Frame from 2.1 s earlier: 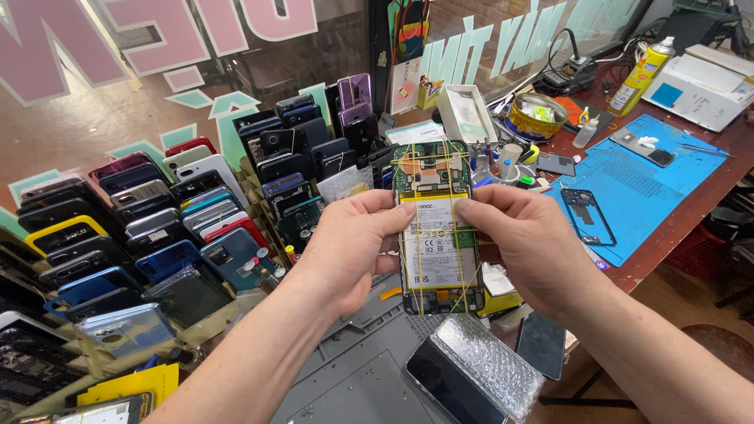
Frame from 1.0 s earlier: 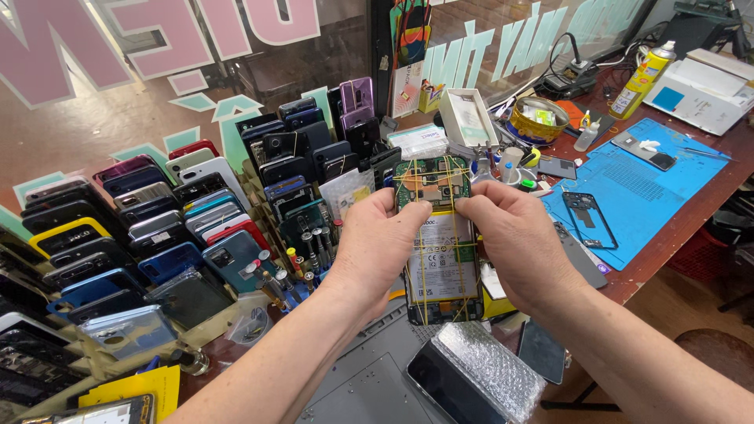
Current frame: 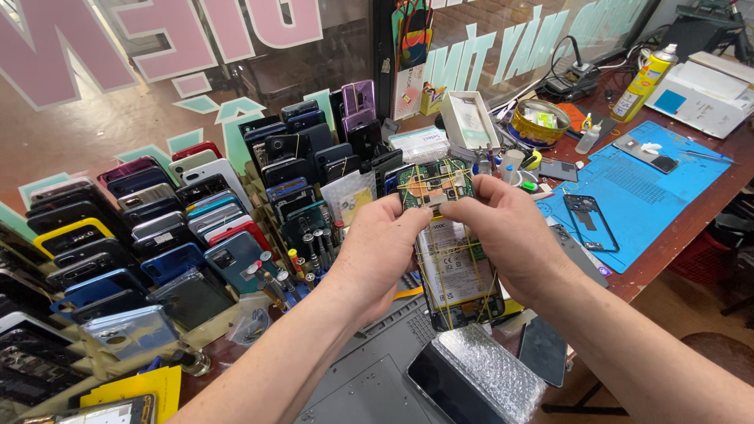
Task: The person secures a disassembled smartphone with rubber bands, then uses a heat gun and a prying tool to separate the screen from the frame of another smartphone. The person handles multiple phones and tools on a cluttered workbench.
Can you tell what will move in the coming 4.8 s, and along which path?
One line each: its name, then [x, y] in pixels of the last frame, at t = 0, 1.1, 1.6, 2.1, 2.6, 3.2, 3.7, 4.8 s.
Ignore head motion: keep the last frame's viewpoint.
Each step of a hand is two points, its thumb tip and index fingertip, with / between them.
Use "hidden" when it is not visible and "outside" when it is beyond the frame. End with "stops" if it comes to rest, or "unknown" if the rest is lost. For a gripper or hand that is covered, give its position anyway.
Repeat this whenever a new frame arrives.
opened phone wrapped in yellow rubber bands: [449, 245] [450, 250] [442, 248] [444, 253] [443, 259] [443, 263] [442, 258] [438, 265]
left hand: [432, 209]/[440, 216] [432, 217]/[444, 217] [429, 215]/[435, 208] [415, 183]/[416, 172] [415, 186]/[422, 181] [410, 187]/[415, 186] [404, 189]/[418, 179] [399, 199]/[406, 191]
right hand: [449, 207]/[439, 197] [440, 216]/[430, 202] [449, 211]/[437, 208] [445, 215]/[432, 210] [439, 219]/[427, 216] [435, 221]/[424, 220] [437, 222]/[428, 218] [428, 230]/[419, 223]

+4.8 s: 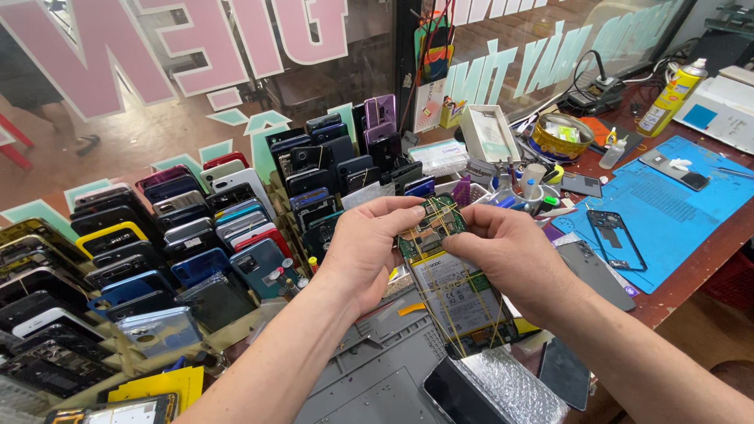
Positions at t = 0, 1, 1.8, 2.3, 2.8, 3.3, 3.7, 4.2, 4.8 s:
opened phone wrapped in yellow rubber bands: [454, 278] [378, 276] [314, 351] [291, 395] [252, 406] [179, 373] [108, 397] [272, 326] [371, 250]
black charging cable: hidden hidden outside outside outside outside outside outside [309, 412]
left hand: [417, 211]/[423, 203] [362, 282]/[371, 269] [272, 368]/[271, 373] outside outside outside/[126, 416] [163, 327]/[206, 357] [244, 295]/[269, 312] [348, 312]/[352, 328]
right hand: [445, 242]/[436, 235] [373, 264]/[379, 237] [303, 348]/[280, 360] [276, 400]/[270, 392] [252, 407]/[244, 419] [171, 373]/[157, 393] outside [285, 348]/[253, 339] [366, 239]/[355, 244]

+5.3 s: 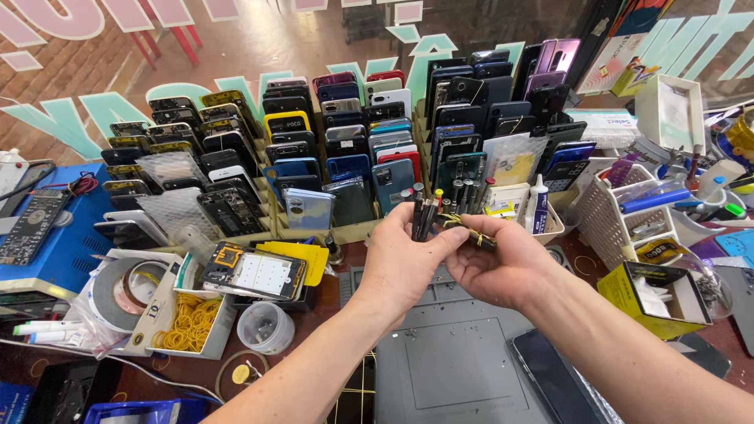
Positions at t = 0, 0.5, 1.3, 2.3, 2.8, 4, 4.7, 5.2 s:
opened phone wrapped in yellow rubber bands: [467, 231] [456, 244] [450, 254] [463, 223] [444, 219] [432, 214] [401, 218] [289, 241]
black charging cable: [421, 230] [396, 249] [384, 263] [341, 336] [357, 316] [371, 265] [358, 367] [276, 412]
left hand: [461, 234]/[444, 227] [450, 241]/[438, 236] [433, 252]/[427, 253] [406, 231]/[413, 243] [417, 251]/[425, 262] [411, 259]/[407, 288] [391, 279]/[381, 282] [286, 274]/[293, 270]
right hand: [466, 217]/[460, 222] [460, 226]/[454, 230] [454, 235]/[444, 238] [467, 204]/[454, 211] [454, 194]/[435, 207] [434, 195]/[420, 199] [404, 215]/[393, 218] [348, 238]/[341, 237]

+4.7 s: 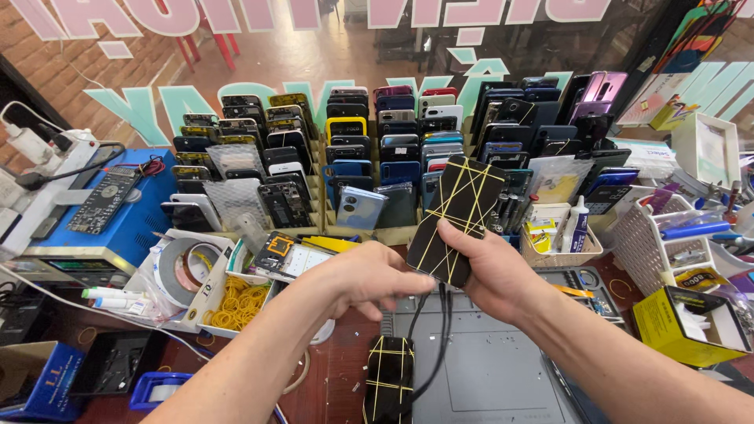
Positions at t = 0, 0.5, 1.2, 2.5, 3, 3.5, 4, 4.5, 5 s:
opened phone wrapped in yellow rubber bands: [456, 220] [339, 236] [243, 297] [224, 301] [224, 301] [224, 301] [247, 282] [252, 284] [249, 294]
black phone wrapped in yellow rubber bands: [389, 380] [389, 380] [389, 380] [388, 393] [391, 363] [402, 357] stops
black charging cable: [431, 347] [353, 376] [322, 398] stops
left hand: [428, 283]/[415, 287] [321, 272]/[326, 268] [245, 314]/[248, 309] [402, 372]/[366, 334] [385, 322]/[373, 305] [295, 270]/[293, 269] [266, 289]/[235, 287] [293, 292]/[243, 285] [249, 293]/[253, 283]
right hand: [446, 222]/[433, 225] [387, 240]/[379, 240] [391, 260]/[383, 266] [473, 317]/[470, 317] [498, 321]/[493, 320] [453, 273]/[445, 272] [394, 266]/[390, 266] [375, 271]/[370, 272] [369, 267]/[364, 269]

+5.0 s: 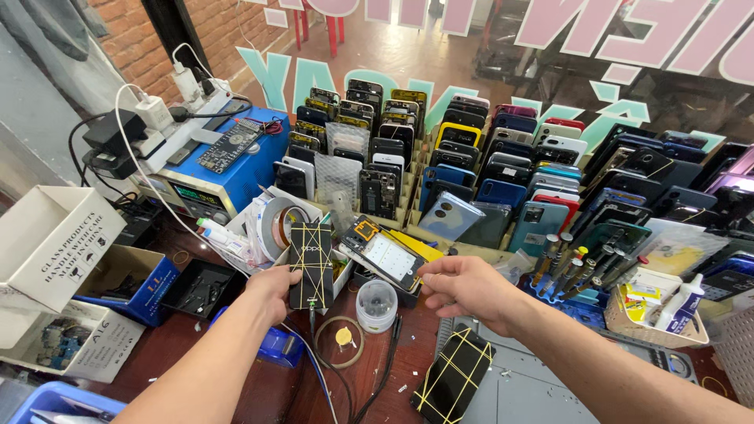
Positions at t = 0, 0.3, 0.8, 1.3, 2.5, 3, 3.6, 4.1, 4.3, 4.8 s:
opened phone wrapped in yellow rubber bands: [311, 266] [314, 262] [295, 253] [295, 253] [295, 253] [295, 253] [295, 253] hidden hidden hidden
bubble wrap pouch: outside outside outside outside outside outside [752, 368] outside outside outside
left hand: [304, 265]/[309, 257] [307, 261]/[310, 253] [329, 231]/[326, 223] [540, 309]/[537, 306] [643, 360]/[623, 393] [673, 315]/[679, 321] [657, 332]/[654, 331] [690, 327]/[700, 331] outside outside
right hand: [428, 278]/[420, 278] [429, 280]/[420, 278] [466, 291]/[458, 287] [656, 332]/[637, 314] [635, 402]/[626, 374] outside outside outside outside outside

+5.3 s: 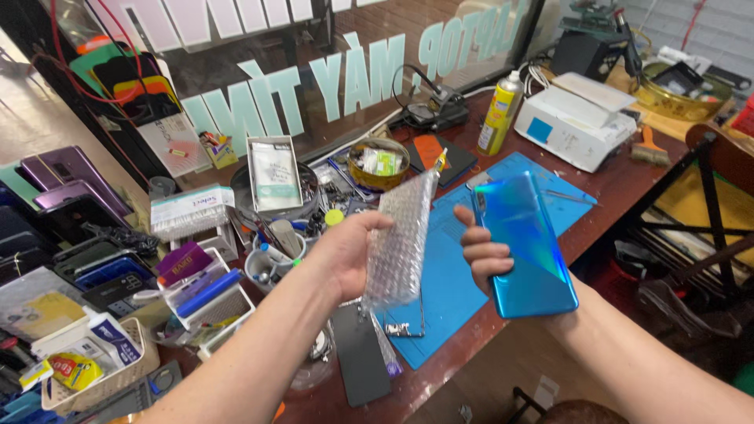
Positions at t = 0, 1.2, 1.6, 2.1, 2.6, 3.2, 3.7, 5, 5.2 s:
bubble wrap pouch: [399, 241] [438, 258] [437, 262] [437, 262] [437, 262] [437, 262] hidden hidden hidden
smartphone with shiny blue back: [524, 245] [539, 122] [555, 66] [558, 24] [571, 23] [597, 43] [595, 39] [584, 18] [582, 18]
left hand: [390, 222]/[408, 230] [427, 244]/[422, 230] [470, 146]/[473, 147] [472, 112]/[478, 106] [479, 113]/[484, 105] [497, 108]/[497, 105] [498, 96]/[505, 100] [506, 93]/[498, 91] [503, 88]/[497, 89]
right hand: [501, 209]/[461, 217] [512, 169]/[499, 167] [507, 125]/[498, 119] [514, 99]/[505, 83] [518, 102]/[511, 87] [536, 97]/[521, 88] [533, 95]/[522, 84] [522, 103]/[510, 93] [522, 104]/[509, 93]

